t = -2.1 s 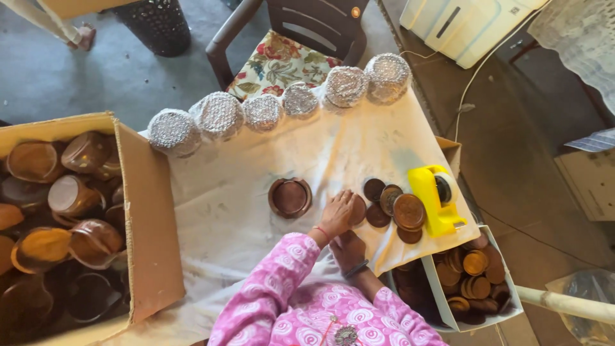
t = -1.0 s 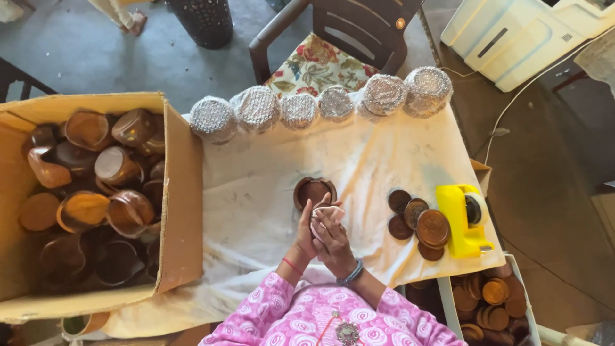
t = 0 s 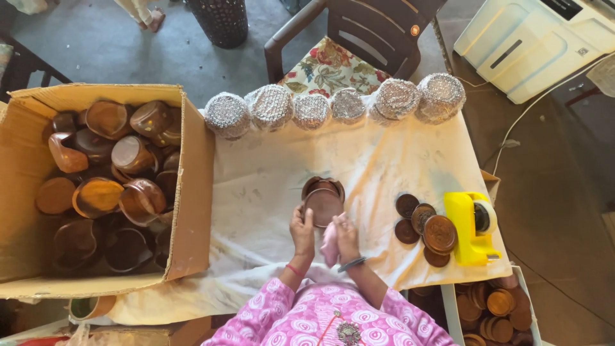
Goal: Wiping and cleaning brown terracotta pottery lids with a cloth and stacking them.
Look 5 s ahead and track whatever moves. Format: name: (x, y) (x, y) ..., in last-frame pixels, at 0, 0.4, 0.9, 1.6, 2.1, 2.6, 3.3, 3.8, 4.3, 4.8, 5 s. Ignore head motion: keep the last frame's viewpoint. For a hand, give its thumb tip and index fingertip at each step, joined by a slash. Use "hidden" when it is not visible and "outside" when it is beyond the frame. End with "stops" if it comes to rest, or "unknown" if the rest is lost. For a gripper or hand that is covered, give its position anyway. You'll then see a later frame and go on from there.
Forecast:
pink cloth: (331, 241) (326, 256) (340, 247) (345, 249) (350, 230) (340, 218) stops
large brown terracotta lid: (323, 208) (321, 198) (321, 196) (326, 199) (329, 199) (380, 240) (448, 224) stops
left hand: (309, 210)/(308, 202) (314, 207)/(313, 207) (317, 202)/(308, 203) (321, 217)/(327, 178) (331, 222)/(320, 177) (372, 261)/(380, 215) (344, 263)/(354, 234) (346, 268)/(357, 236) (350, 271)/(363, 236) (356, 266)/(367, 232) (356, 263)/(368, 230)
right hand: (332, 220)/(331, 222) (324, 233)/(322, 233) (336, 234)/(334, 232) (343, 233)/(340, 233) (349, 229)/(359, 216) (389, 243)/(387, 235) (452, 275)/(452, 273) (406, 324)/(404, 328) (407, 286)/(413, 289) (414, 294)/(421, 299) (419, 307)/(425, 312)

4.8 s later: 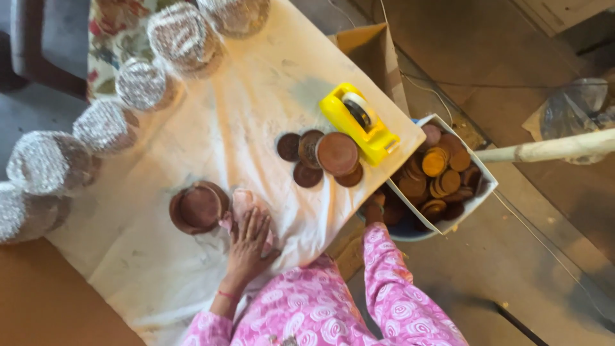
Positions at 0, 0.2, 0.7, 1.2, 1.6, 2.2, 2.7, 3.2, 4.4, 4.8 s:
pink cloth: (244, 206) (244, 206) (244, 206) (244, 206) (244, 206) (243, 211) (246, 212) (232, 230) (158, 263) (178, 265)
small brown terracotta lid: hidden hidden hidden hidden hidden (294, 178) (239, 243) (214, 245) (221, 252) (219, 251)
small brown terracotta lid: hidden hidden hidden hidden (385, 222) (318, 176) (291, 196) stops
left hand: (279, 252)/(267, 214) (279, 249)/(267, 212) (277, 245)/(265, 209) (278, 245)/(266, 209) (280, 241)/(268, 207) (243, 243)/(232, 224) (183, 259)/(209, 230) (157, 271)/(177, 240) (171, 256)/(187, 241) (158, 257)/(175, 245)
right hand: (373, 200)/(382, 199) (383, 208)/(391, 207) (389, 211)/(396, 209) (382, 200)/(401, 202) (389, 220)/(401, 214) (326, 174)/(332, 178) (259, 217)/(262, 205) (245, 233)/(238, 216) (166, 259)/(172, 246) (185, 272)/(194, 255)

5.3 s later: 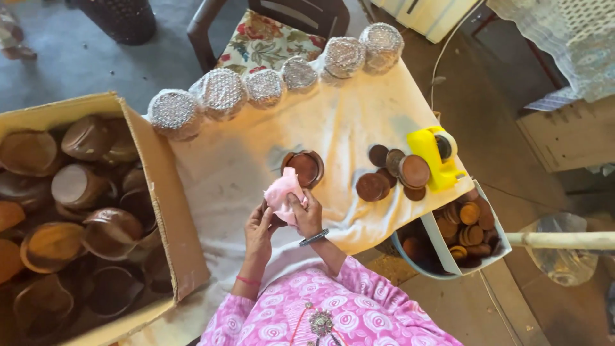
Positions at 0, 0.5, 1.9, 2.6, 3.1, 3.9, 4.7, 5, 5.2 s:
pink cloth: (283, 193) (288, 198) (247, 216) (254, 188) (280, 201) (281, 197) (265, 215) (248, 210) (254, 195)
small brown terracotta lid: (276, 213) (256, 207) (250, 216) (275, 220) (263, 193) (262, 194) (262, 205) (264, 216) (266, 211)
left hand: (268, 209)/(271, 201) (243, 204)/(244, 194) (231, 203)/(253, 193) (254, 207)/(269, 204) (245, 203)/(250, 197) (236, 200)/(241, 192) (233, 200)/(253, 187) (239, 201)/(263, 188) (245, 204)/(265, 191)
right hand: (289, 196)/(290, 196) (289, 214)/(292, 201) (248, 218)/(247, 204) (257, 201)/(256, 192) (271, 205)/(269, 207) (272, 208)/(271, 203) (265, 224)/(267, 211) (247, 221)/(242, 201) (254, 203)/(255, 189)

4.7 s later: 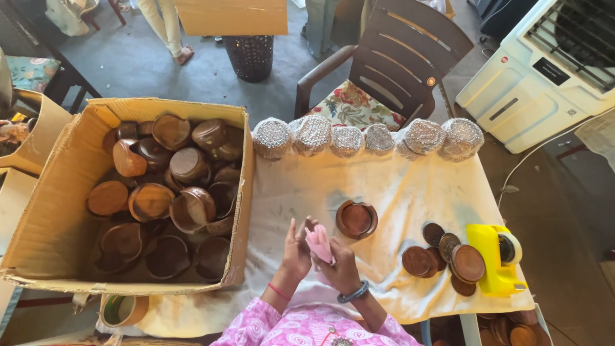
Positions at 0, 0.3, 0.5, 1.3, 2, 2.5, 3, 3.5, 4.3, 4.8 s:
pink cloth: (319, 243) (310, 232) (317, 222) (318, 223) (330, 216) (305, 247) (311, 230) (308, 238) (296, 232) (318, 250)
small brown terracotta lid: (309, 237) (310, 248) (313, 245) (311, 244) (322, 259) (304, 256) (309, 250) hidden hidden (309, 229)
left hand: (292, 221)/(312, 216) (298, 224)/(321, 220) (303, 228)/(322, 224) (299, 225)/(322, 220) (322, 239)/(331, 245) (295, 225)/(308, 222) (299, 233)/(319, 230) (308, 232)/(314, 233) (297, 230)/(315, 223) (298, 223)/(306, 222)
right hand: (316, 251)/(321, 240) (305, 242)/(307, 222) (314, 229)/(319, 217) (310, 229)/(314, 216) (324, 225)/(326, 222) (308, 256)/(314, 243) (310, 232)/(316, 225) (309, 241)/(311, 233) (299, 238)/(300, 222) (317, 253)/(314, 254)

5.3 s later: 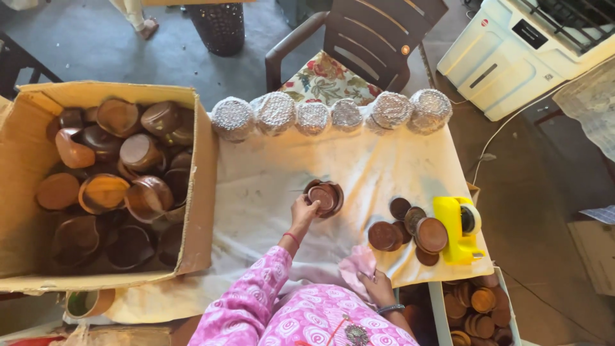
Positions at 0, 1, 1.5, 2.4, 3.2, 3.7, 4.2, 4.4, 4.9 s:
pink cloth: (357, 267) (401, 265) (393, 237) (281, 224) (311, 217) (302, 225) (292, 226) (295, 217) (296, 216)
small brown terracotta lid: (322, 198) (336, 203) stops
small brown terracotta lid: (382, 235) (408, 242) (383, 247) (276, 241) (296, 239) (290, 230) (298, 251) (297, 248) (295, 234)
left hand: (318, 200)/(314, 197) (384, 255)/(392, 222) (370, 241)/(366, 233) (263, 208)/(288, 198) (287, 207)/(288, 205) (275, 209)/(278, 205) (292, 213)/(313, 205) (281, 216)/(306, 208) (281, 211)/(301, 200)
right hand: (358, 273)/(362, 275) (414, 256)/(411, 256) (402, 233)/(396, 227) (285, 236)/(280, 221) (311, 215)/(307, 206) (303, 227)/(308, 208) (293, 230)/(293, 217) (300, 220)/(296, 207) (296, 222)/(291, 209)

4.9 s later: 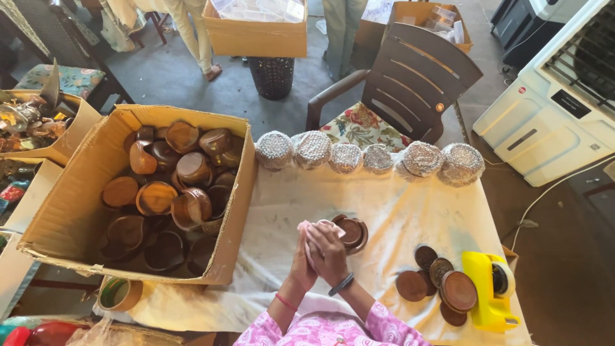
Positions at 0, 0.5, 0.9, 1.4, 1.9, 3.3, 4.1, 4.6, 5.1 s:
pink cloth: (312, 235) (320, 243) (323, 232) (315, 231) (325, 241) (342, 243) (348, 229) (335, 228) (336, 249)
small brown terracotta lid: (309, 248) (309, 244) (316, 244) (313, 247) (321, 259) (326, 247) (318, 236) (320, 251) (323, 248)
left hand: (299, 230)/(319, 224) (301, 223)/(310, 229) (307, 224)/(325, 220) (304, 226)/(323, 221) (322, 236)/(322, 249) (327, 236)/(329, 230) (290, 219)/(320, 211) (311, 231)/(329, 227) (316, 232)/(325, 229)
right hand: (312, 241)/(308, 228) (319, 243)/(322, 229) (325, 233)/(324, 220) (317, 232)/(314, 220) (328, 235)/(326, 231) (338, 239)/(335, 239) (348, 226)/(348, 216) (316, 238)/(315, 228) (335, 238)/(335, 233)

